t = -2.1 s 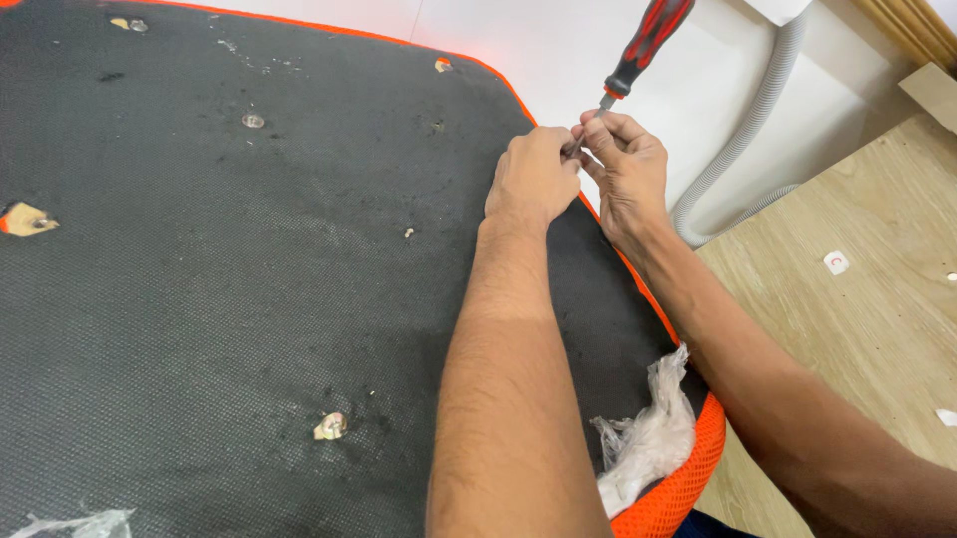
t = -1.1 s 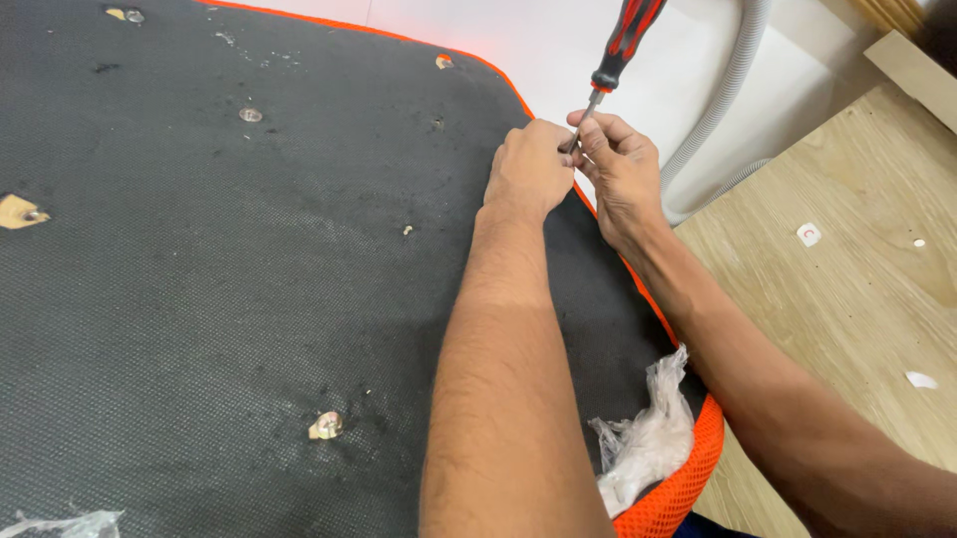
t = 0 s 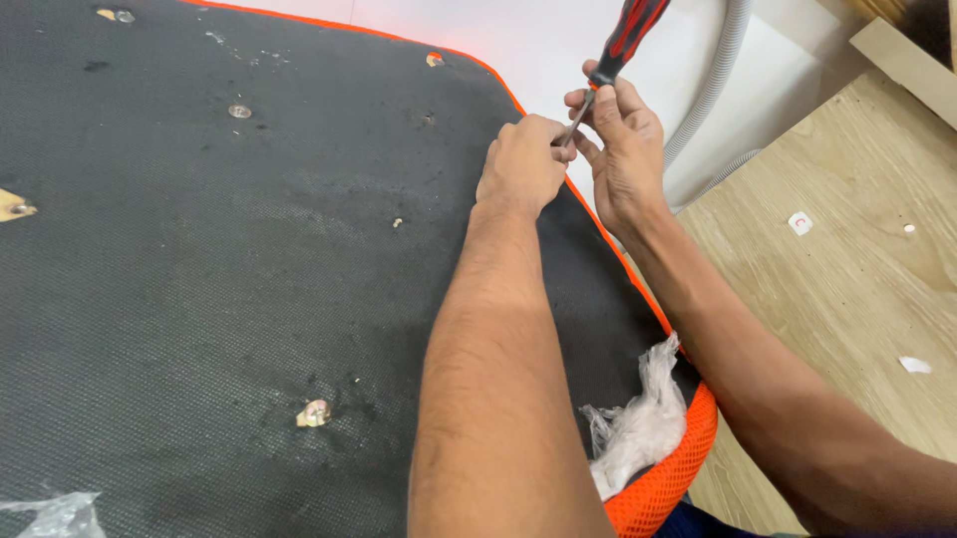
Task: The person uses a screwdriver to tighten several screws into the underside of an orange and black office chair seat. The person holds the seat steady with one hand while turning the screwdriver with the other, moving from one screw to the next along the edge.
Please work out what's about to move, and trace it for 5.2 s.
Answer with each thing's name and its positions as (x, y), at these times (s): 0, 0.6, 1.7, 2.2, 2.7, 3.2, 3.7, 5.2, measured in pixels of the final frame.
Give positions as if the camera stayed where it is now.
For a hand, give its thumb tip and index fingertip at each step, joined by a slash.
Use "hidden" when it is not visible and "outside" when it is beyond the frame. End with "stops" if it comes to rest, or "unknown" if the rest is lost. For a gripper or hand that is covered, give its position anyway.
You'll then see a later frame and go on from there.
red and black screwdriver: (610, 64) (621, 64) (612, 61) (613, 61) (623, 64) (664, 92) (638, 69) (620, 54)
right hand: (605, 90)/(588, 82) (588, 80)/(585, 75) (610, 72)/(596, 59) (603, 74)/(592, 60) (624, 75)/(605, 53) (616, 82)/(627, 87) (633, 75)/(608, 55) (616, 61)/(605, 59)

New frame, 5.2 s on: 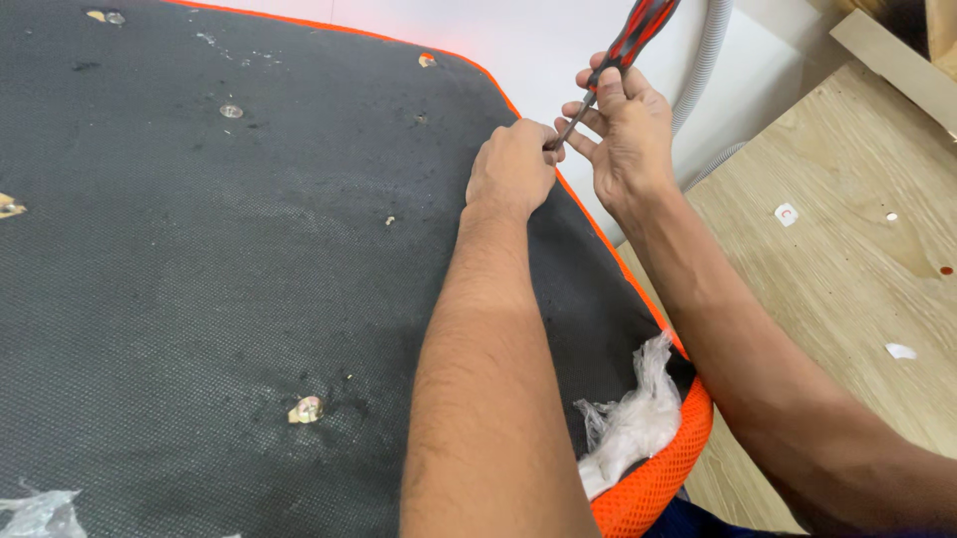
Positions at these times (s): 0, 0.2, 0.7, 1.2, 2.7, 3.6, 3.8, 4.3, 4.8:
red and black screwdriver: (615, 60) (669, 62) (728, 149) (718, 268) (727, 258) (668, 249) (666, 247) (664, 231) (662, 248)
small dark screw: hidden hidden hidden hidden (567, 366) (572, 387) (570, 388) (563, 385) (560, 385)
left hand: (550, 159)/(559, 151) (542, 168)/(548, 163) (536, 209)/(551, 208) (553, 294)/(561, 284) (597, 357)/(595, 337) (584, 361)/(590, 331) (587, 366)/(586, 335) (591, 372)/(566, 350) (591, 373)/(596, 342)
right hand: (611, 66)/(600, 65) (658, 65)/(641, 60) (739, 165)/(686, 151) (739, 301)/(666, 256) (744, 210)/(702, 251) (741, 234)/(634, 206) (732, 243)/(659, 207) (677, 237)/(639, 191) (735, 239)/(654, 201)

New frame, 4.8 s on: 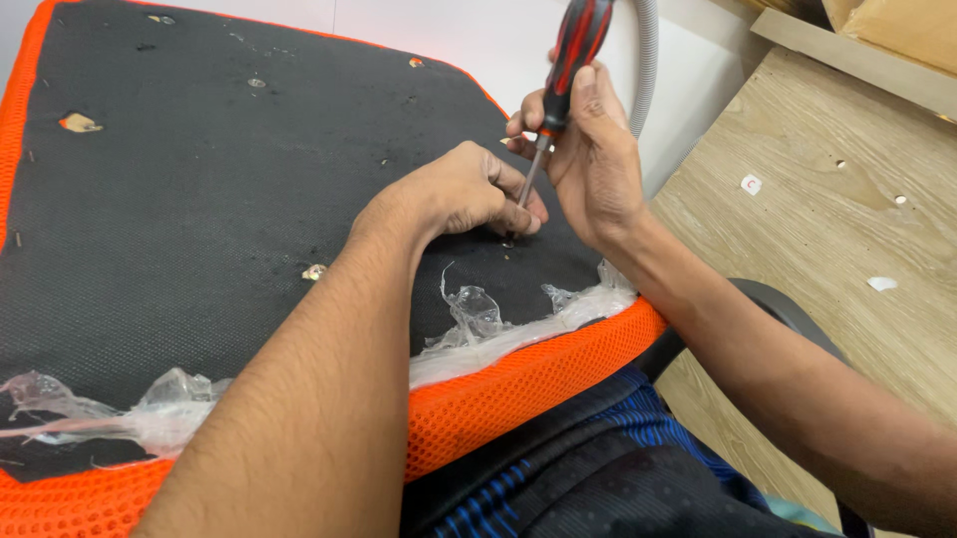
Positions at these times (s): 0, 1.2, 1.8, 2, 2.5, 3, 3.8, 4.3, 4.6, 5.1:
left hand: (535, 232)/(540, 216) (537, 243)/(521, 232) (529, 237)/(522, 227) (536, 240)/(513, 228) (521, 243)/(526, 235) (533, 251)/(500, 234) (528, 253)/(503, 237) (526, 249)/(516, 236) (528, 256)/(498, 237) (526, 253)/(509, 236)
right hand: (594, 74)/(548, 73) (558, 100)/(547, 82) (566, 90)/(544, 74) (572, 93)/(549, 72) (557, 102)/(540, 81) (548, 100)/(536, 83) (571, 95)/(558, 73) (567, 93)/(546, 78) stops

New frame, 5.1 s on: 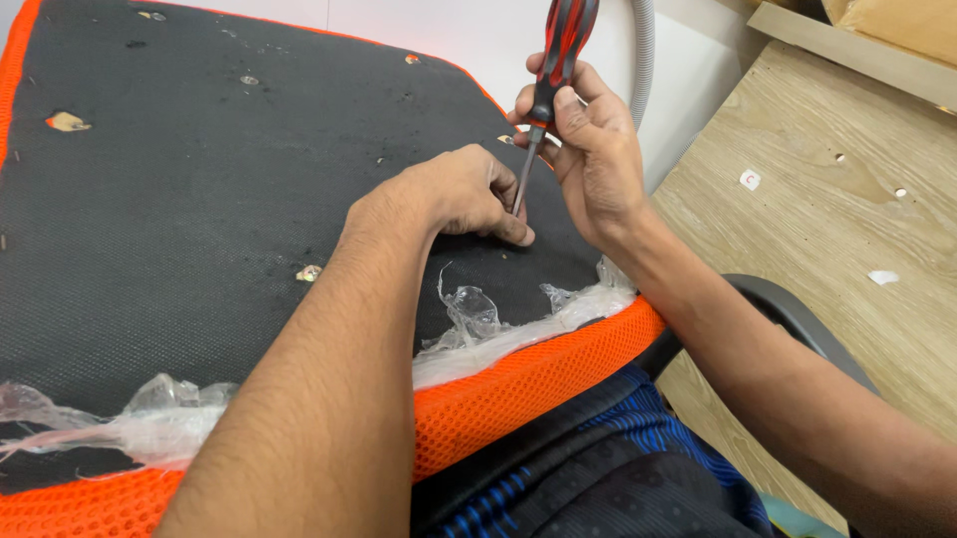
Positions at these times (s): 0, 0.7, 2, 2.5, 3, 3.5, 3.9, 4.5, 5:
red and black screwdriver: (547, 93) (554, 85) (562, 89) (552, 88) (559, 90) (562, 86) (550, 83) (557, 79) (571, 77)
left hand: (522, 250)/(505, 233) (521, 251)/(487, 233) (530, 215)/(527, 212) (541, 217)/(519, 208) (537, 218)/(516, 218) (532, 229)/(525, 222) (526, 229)/(509, 222) (530, 219)/(524, 211) (529, 221)/(522, 210)
right hand: (558, 92)/(536, 68) (549, 88)/(536, 68) (552, 93)/(545, 67) (563, 90)/(546, 62) (576, 79)/(551, 59) (566, 84)/(550, 59) (559, 84)/(539, 61) (563, 83)/(545, 58) (561, 85)/(559, 63)

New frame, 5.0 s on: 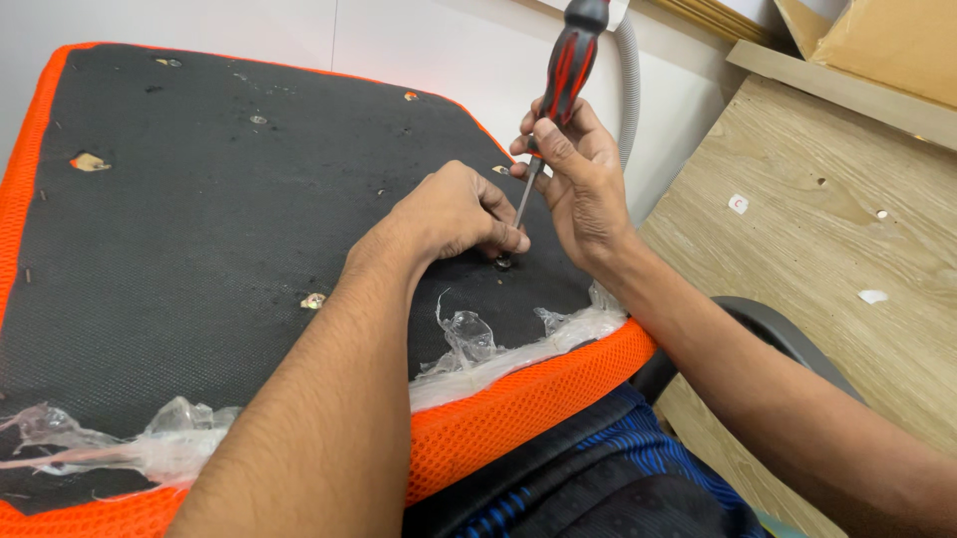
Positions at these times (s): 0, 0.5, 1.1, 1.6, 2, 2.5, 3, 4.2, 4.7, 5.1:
red and black screwdriver: (552, 117) (544, 116) (546, 121) (544, 118) (542, 116) (536, 129) (515, 141) (462, 192) stops
left hand: (519, 248)/(512, 238) (528, 227)/(527, 226) (528, 235)/(524, 236) (528, 252)/(504, 243) (527, 248)/(530, 233) (533, 270)/(504, 250) (507, 282)/(502, 256) (447, 218)/(446, 179) (451, 230)/(449, 187) (456, 223)/(448, 188)
right hand: (543, 125)/(541, 104) (551, 113)/(525, 103) (561, 117)/(531, 100) (553, 121)/(528, 107) (558, 119)/(526, 105) (528, 143)/(520, 105) (513, 157)/(503, 128) (473, 260)/(498, 255) (504, 274)/(492, 268) (491, 263)/(503, 255)

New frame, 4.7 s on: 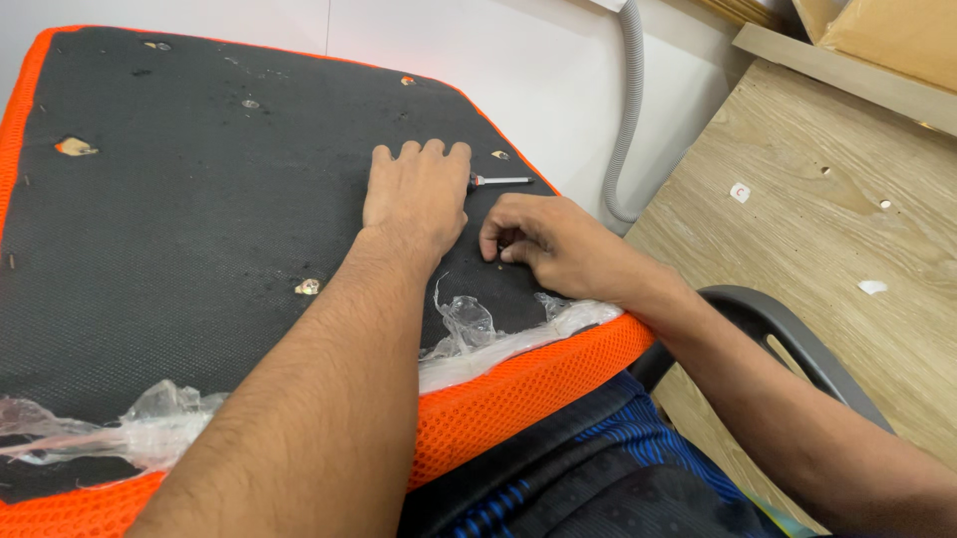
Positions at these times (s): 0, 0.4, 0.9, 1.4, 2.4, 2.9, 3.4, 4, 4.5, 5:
left hand: (454, 215)/(453, 172) (459, 209)/(452, 173) (462, 215)/(448, 179) (465, 209)/(451, 179) (464, 216)/(453, 178) (465, 211)/(452, 179) (467, 212)/(452, 179) (477, 206)/(455, 192) (464, 216)/(452, 183) (465, 207)/(451, 185)

